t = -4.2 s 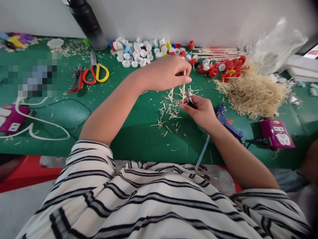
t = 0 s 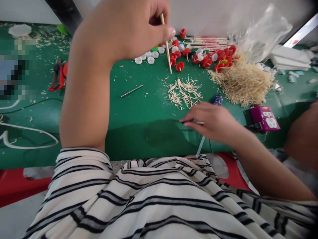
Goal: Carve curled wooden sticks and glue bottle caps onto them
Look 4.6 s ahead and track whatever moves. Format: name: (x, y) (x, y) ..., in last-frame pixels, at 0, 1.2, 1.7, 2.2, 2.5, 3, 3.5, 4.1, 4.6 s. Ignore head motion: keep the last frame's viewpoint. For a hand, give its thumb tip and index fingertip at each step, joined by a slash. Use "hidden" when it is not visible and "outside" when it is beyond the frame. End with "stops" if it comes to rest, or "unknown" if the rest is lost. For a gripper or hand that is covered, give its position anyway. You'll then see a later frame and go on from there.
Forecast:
thin wooden stick: (166, 44) (172, 62) (174, 69) (176, 71) (182, 79) (201, 105) (208, 97) hidden hidden
small dark carving knife: (191, 121) (219, 101) (235, 114) hidden hidden hidden hidden hidden hidden
blue hot glue gun: (218, 102) hidden (222, 105) (221, 111) (233, 106) (282, 99) (287, 102) (294, 106) (250, 118)
left hand: (167, 32)/(165, 38) (174, 53)/(165, 62) (176, 63)/(169, 69) (178, 65)/(170, 71) (182, 72)/(176, 76) (223, 90)/(221, 88) (256, 83)/(246, 89) (237, 72)/(236, 76) (238, 55)/(232, 69)
right hand: (184, 121)/(183, 123) (213, 104)/(214, 99) (225, 117)/(229, 115) (224, 120)/(226, 109) (236, 115)/(235, 108) (272, 114)/(275, 111) (270, 118)/(275, 116) (278, 123)/(284, 119) (248, 131)/(252, 124)

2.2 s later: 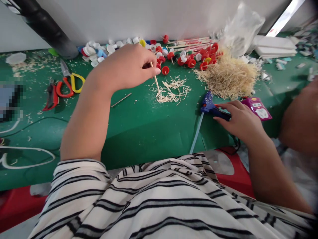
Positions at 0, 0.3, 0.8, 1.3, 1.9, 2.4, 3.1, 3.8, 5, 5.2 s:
thin wooden stick: (156, 78) (163, 84) (188, 106) (195, 96) hidden hidden (150, 97) (152, 97) (159, 92) (159, 93)
small dark carving knife: hidden hidden hidden hidden hidden hidden hidden (241, 117) (162, 96) (161, 96)
blue hot glue gun: (211, 108) (220, 101) (261, 90) (266, 93) (273, 96) (238, 111) (220, 117) (215, 116) stops
left hand: (156, 72)/(150, 79) (162, 77)/(156, 83) (205, 88)/(203, 87) (237, 77)/(229, 84) (220, 68)/(219, 72) (217, 53)/(213, 67) (147, 66)/(159, 86) (152, 74)/(158, 81) (172, 68)/(171, 82) (170, 69)/(171, 83)
right hand: (215, 117)/(216, 105) (225, 110)/(224, 103) (254, 105)/(260, 102) (254, 109)/(260, 107) (262, 113)/(269, 108) (239, 124)/(242, 117) (228, 124)/(226, 119) (229, 121)/(223, 114) (164, 99)/(162, 100) (164, 100)/(162, 100)

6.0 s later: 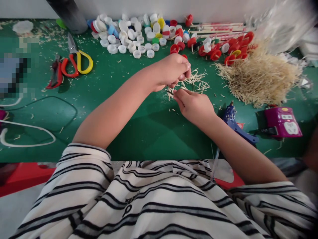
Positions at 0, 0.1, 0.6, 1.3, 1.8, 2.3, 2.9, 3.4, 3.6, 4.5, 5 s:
small dark carving knife: (173, 93) (174, 93) (174, 93) (173, 93) (173, 95) (175, 99) (174, 96) (175, 100) (174, 95) (180, 105) (170, 156)
left hand: (188, 66)/(188, 76) (187, 65)/(188, 76) (188, 63)/(188, 75) (188, 66)/(190, 77) (185, 67)/(188, 77) (188, 63)/(188, 76) (187, 62)/(188, 75) (188, 64)/(188, 76) (188, 63)/(188, 75) (194, 76)/(192, 89) (197, 75)/(191, 89)
right hand: (177, 97)/(176, 96) (178, 100)/(176, 99) (180, 98)/(175, 96) (180, 100)/(175, 98) (179, 102)/(176, 101) (180, 106)/(177, 104) (179, 102)/(176, 100) (179, 105)/(176, 103) (178, 100)/(176, 99) (182, 106)/(181, 103) (167, 158)/(163, 156)

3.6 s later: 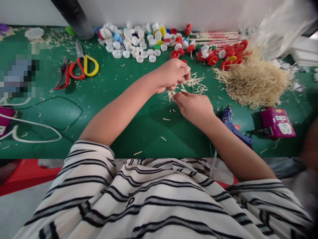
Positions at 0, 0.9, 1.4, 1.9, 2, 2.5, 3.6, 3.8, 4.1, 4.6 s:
small dark carving knife: (174, 98) (180, 107) (171, 155) (145, 161) (144, 161) (145, 160) (189, 102) (183, 98) (180, 98) (180, 99)
left hand: (187, 68)/(187, 79) (193, 80)/(190, 91) (196, 79)/(190, 91) (195, 79)/(189, 91) (195, 79)/(190, 92) (195, 78)/(189, 92) (186, 77)/(183, 88) (181, 76)/(180, 86) (182, 84)/(184, 90) (178, 89)/(183, 92)
right hand: (178, 101)/(176, 101) (182, 107)/(181, 105) (168, 156)/(163, 155) (157, 160)/(152, 161) (155, 161)/(151, 161) (157, 161)/(156, 163) (191, 105)/(190, 102) (185, 101)/(184, 100) (183, 98)/(182, 101) (181, 99)/(179, 98)

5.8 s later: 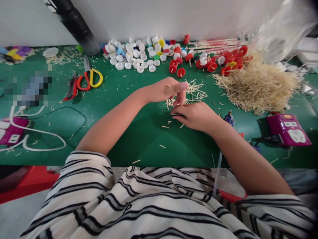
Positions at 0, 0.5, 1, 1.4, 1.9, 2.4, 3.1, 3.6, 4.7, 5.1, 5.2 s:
thin wooden stick: (168, 104) (168, 106) (168, 106) (169, 104) (167, 103) (168, 102) (172, 107) (171, 110) (155, 107) (152, 101) (150, 97)
small dark carving knife: (177, 115) (177, 115) (177, 115) (177, 109) (177, 108) (179, 110) (181, 112) (183, 114) (173, 124) (168, 130) (170, 124)
left hand: (195, 83)/(178, 107) (178, 66)/(161, 105) (176, 64)/(168, 103) (184, 59)/(174, 95) (182, 86)/(191, 88) (181, 86)/(188, 90) (177, 97)/(186, 93) (175, 106)/(182, 100) (147, 106)/(149, 108) (144, 102)/(147, 103) (144, 100)/(147, 100)
right hand: (176, 115)/(173, 114) (175, 115)/(172, 114) (175, 115)/(172, 115) (177, 109)/(176, 109) (178, 108)/(176, 108) (179, 111)/(177, 111) (181, 113)/(175, 111) (181, 115)/(176, 113) (178, 125)/(168, 122) (175, 132)/(167, 129) (167, 146)/(157, 144)

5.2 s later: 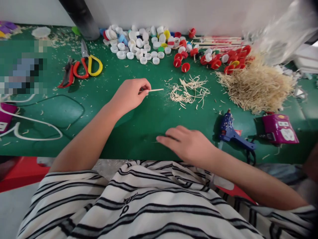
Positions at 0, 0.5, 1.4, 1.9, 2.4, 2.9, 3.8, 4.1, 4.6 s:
thin wooden stick: (154, 90) (153, 88) (168, 98) (171, 99) stops
small dark carving knife: (173, 119) (179, 98) (173, 111) (175, 101) (173, 103) (174, 98) stops
left hand: (148, 93)/(150, 93) (153, 89)/(153, 88) (169, 91)/(163, 98) (171, 94)/(167, 100) (177, 90)/(172, 96) (175, 87)/(170, 94) stops
right hand: (170, 140)/(160, 138) (184, 100)/(177, 100) (180, 110)/(171, 109) (179, 100)/(173, 102) (179, 103)/(176, 105) (180, 102)/(177, 105) stops

